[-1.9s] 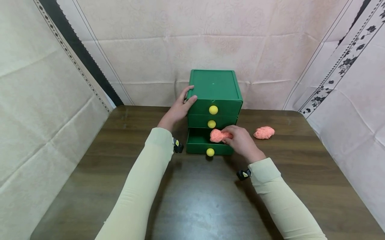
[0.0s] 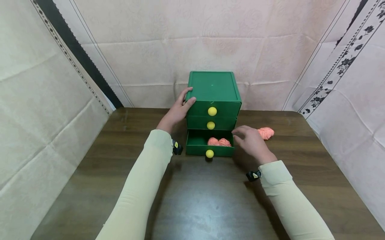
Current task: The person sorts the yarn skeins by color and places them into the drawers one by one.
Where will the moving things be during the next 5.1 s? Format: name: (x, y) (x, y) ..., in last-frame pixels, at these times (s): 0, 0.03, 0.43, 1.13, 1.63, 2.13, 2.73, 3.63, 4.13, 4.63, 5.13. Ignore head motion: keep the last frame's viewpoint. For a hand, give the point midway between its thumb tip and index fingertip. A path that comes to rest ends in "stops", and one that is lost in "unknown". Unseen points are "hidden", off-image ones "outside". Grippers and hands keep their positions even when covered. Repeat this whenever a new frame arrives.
oval coral yarn skein: (265, 133) (265, 133) (265, 133) (265, 133) (262, 132) (259, 130) (259, 131) (259, 133) (258, 135) (256, 136) (253, 136)
right hand: (232, 135) (232, 135) (237, 133) (245, 131) (249, 131) (253, 130) (254, 130) (257, 133) (257, 135) (255, 136) (251, 137)

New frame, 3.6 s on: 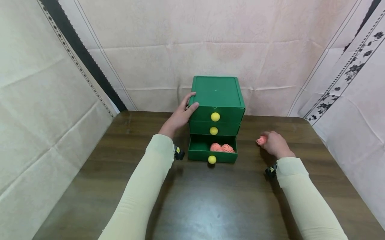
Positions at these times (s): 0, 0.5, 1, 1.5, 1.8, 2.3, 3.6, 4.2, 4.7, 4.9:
oval coral yarn skein: (262, 141) (262, 142) (260, 143) (257, 144) (255, 144) (252, 144) (240, 140) (231, 140) (225, 140) (223, 140)
right hand: (261, 140) (261, 141) (258, 142) (255, 143) (253, 144) (250, 144) (236, 141) (226, 140) (220, 140) (219, 140)

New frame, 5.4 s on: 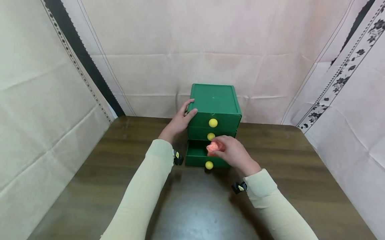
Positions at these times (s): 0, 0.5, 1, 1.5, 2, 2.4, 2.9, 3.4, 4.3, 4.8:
oval coral yarn skein: (214, 147) (208, 147) (202, 150) (196, 151) (194, 153) (193, 152) (195, 151) (195, 151) (195, 151) (195, 148)
right hand: (210, 147) (204, 148) (198, 150) (192, 151) (193, 150) (194, 152) (199, 157) (203, 164) (206, 167) (206, 164)

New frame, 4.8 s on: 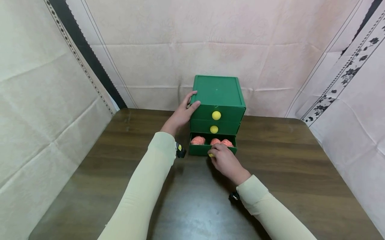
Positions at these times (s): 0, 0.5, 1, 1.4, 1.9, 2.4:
coral yarn skein with a pinched middle: (221, 143) (221, 138) (222, 135) hidden hidden hidden
green drawer with a yellow knob: (212, 147) (212, 143) (212, 140) (212, 138) stops
right hand: (209, 156) (209, 151) (209, 147) (209, 144) stops

